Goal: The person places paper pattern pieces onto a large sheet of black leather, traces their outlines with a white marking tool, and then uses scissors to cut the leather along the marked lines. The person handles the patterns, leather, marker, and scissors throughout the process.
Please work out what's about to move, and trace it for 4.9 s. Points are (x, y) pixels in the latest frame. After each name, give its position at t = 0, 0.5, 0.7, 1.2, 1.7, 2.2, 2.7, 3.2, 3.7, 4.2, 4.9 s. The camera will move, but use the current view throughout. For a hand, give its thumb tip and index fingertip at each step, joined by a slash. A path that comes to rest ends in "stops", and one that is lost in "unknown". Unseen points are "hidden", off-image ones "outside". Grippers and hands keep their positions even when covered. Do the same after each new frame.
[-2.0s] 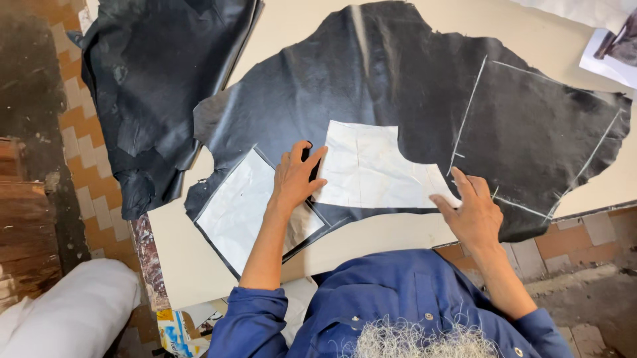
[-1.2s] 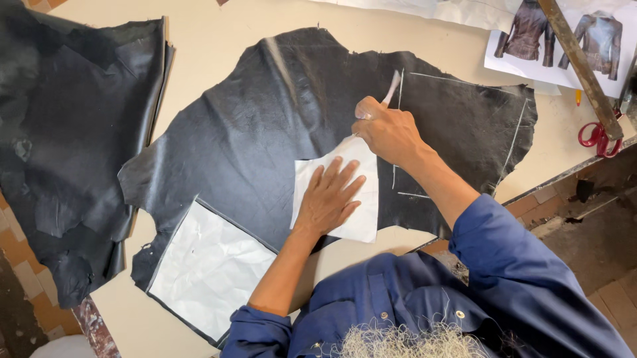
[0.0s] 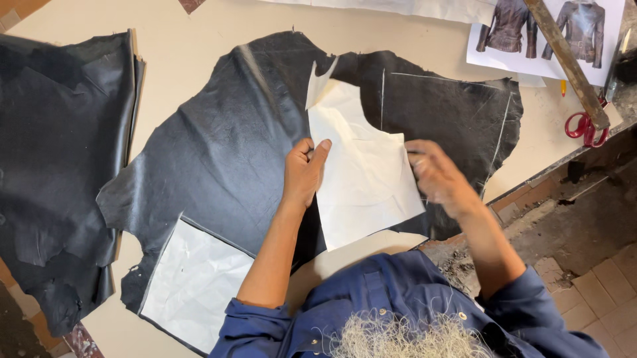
white paper pattern with curved edges and narrow tip: (358, 164) (392, 165) (397, 161) (349, 156) (329, 194) (328, 186) (330, 145) (329, 153) (329, 149) (327, 155) (330, 175)
left hand: (328, 144)/(326, 155) (345, 164)/(342, 130) (326, 114)/(325, 78) (287, 44)/(273, 10) (294, 54)/(274, 23) (286, 35)/(287, 32) (319, 125)/(317, 99) (333, 176)/(325, 130) (334, 160)/(322, 112) (337, 160)/(328, 114) (342, 178)/(327, 132)
right hand: (422, 161)/(410, 145) (425, 189)/(443, 169) (433, 190)/(446, 171) (389, 178)/(397, 158) (373, 200)/(373, 178) (375, 198)/(375, 178) (366, 169)/(375, 150) (379, 200)/(379, 174) (374, 201)/(375, 176) (385, 206)/(383, 185) (383, 232)/(379, 213)

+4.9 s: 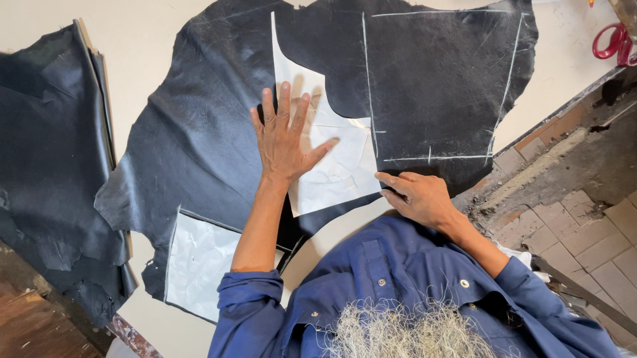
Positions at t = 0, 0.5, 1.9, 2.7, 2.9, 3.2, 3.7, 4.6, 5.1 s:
left hand: (334, 142)/(309, 94) (347, 136)/(319, 89) stops
right hand: (385, 192)/(379, 173) (384, 192)/(377, 170) (388, 189)/(382, 172) (393, 184)/(387, 157) (385, 189)/(382, 157) (384, 190)/(377, 156) (381, 190)/(373, 155) (405, 167)/(398, 163) (322, 100)/(323, 72)

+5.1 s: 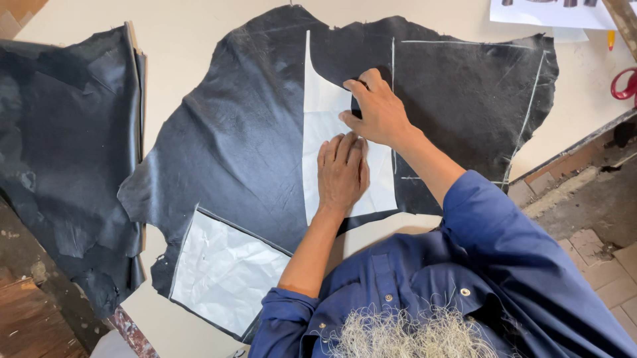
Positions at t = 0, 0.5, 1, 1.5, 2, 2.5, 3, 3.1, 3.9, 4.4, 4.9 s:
white paper pattern with curved edges and narrow tip: (341, 149) (340, 143) (340, 163) (337, 162) (341, 151) stops
left hand: (363, 159)/(361, 140) (361, 156)/(358, 138) (363, 162)/(358, 154) (363, 161)/(357, 156) (362, 161)/(361, 144) (364, 160)/(363, 143) (367, 170)/(364, 143) (373, 178)/(369, 147) (383, 206)/(389, 141) stops
right hand: (346, 117)/(351, 91) (346, 112)/(347, 87) (339, 142)/(333, 139) (341, 142)/(343, 140) outside outside (455, 147)/(445, 165) (458, 147)/(451, 166) (410, 151)/(409, 143) (403, 147)/(406, 144) (399, 160)/(399, 157)

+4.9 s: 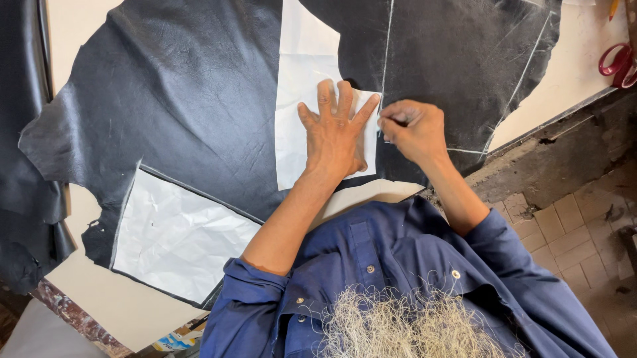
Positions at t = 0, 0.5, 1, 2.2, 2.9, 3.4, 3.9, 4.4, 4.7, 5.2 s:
small white tailor's chalk: (380, 123) (378, 145) (379, 184) (361, 88) (355, 86) (343, 67) (370, 67) (361, 68) (347, 71) (338, 55)
left hand: (362, 170)/(376, 96) (363, 170)/(376, 95) (363, 169)/(376, 94) (359, 150)/(369, 98) (358, 150)/(365, 102) (360, 147)/(363, 105) (337, 108)/(341, 83) (333, 80)/(329, 43) (340, 83)/(330, 41) (338, 90)/(328, 40)
right hand: (383, 118)/(383, 115) (381, 144)/(380, 139) (383, 184)/(382, 178) (371, 96)/(366, 87) (362, 92)/(359, 84) (343, 70)/(346, 61) (368, 71)/(373, 66) (360, 72)/(363, 67) (349, 78)/(348, 68) (338, 61)/(340, 52)

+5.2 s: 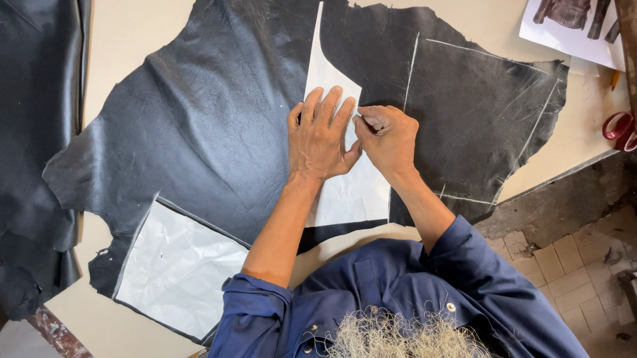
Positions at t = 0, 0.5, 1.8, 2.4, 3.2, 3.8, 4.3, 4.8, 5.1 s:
small white tailor's chalk: (358, 112) (381, 63) (355, 75) (335, 59) (334, 18) (327, 34) (326, 30) outside outside
right hand: (358, 118)/(360, 110) (376, 70)/(378, 64) (362, 76)/(359, 70) (341, 61)/(338, 53) (339, 17)/(338, 9) (334, 34)/(333, 29) (331, 30)/(331, 31) outside outside

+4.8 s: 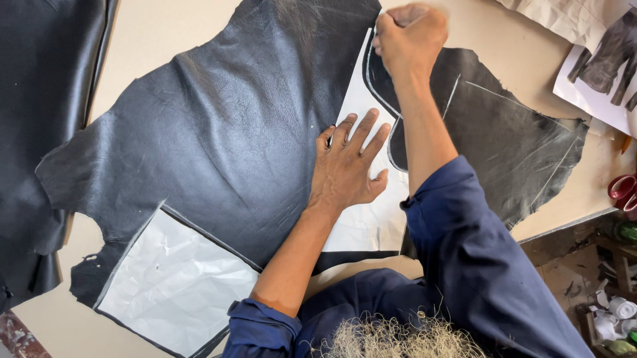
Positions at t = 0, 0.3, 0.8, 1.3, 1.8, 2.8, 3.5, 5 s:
left hand: (380, 171)/(387, 126) (381, 172)/(385, 126) (381, 171)/(387, 126) (381, 172)/(387, 128) (380, 173)/(387, 129) (381, 179)/(385, 134) (394, 207)/(383, 177) (345, 204)/(348, 184)
right hand: (385, 9)/(385, 14) outside (387, 19)/(382, 13) (386, 23)/(379, 18) (386, 24)/(378, 19) (415, 198)/(397, 189) (415, 202)/(399, 197) (416, 204)/(397, 200)

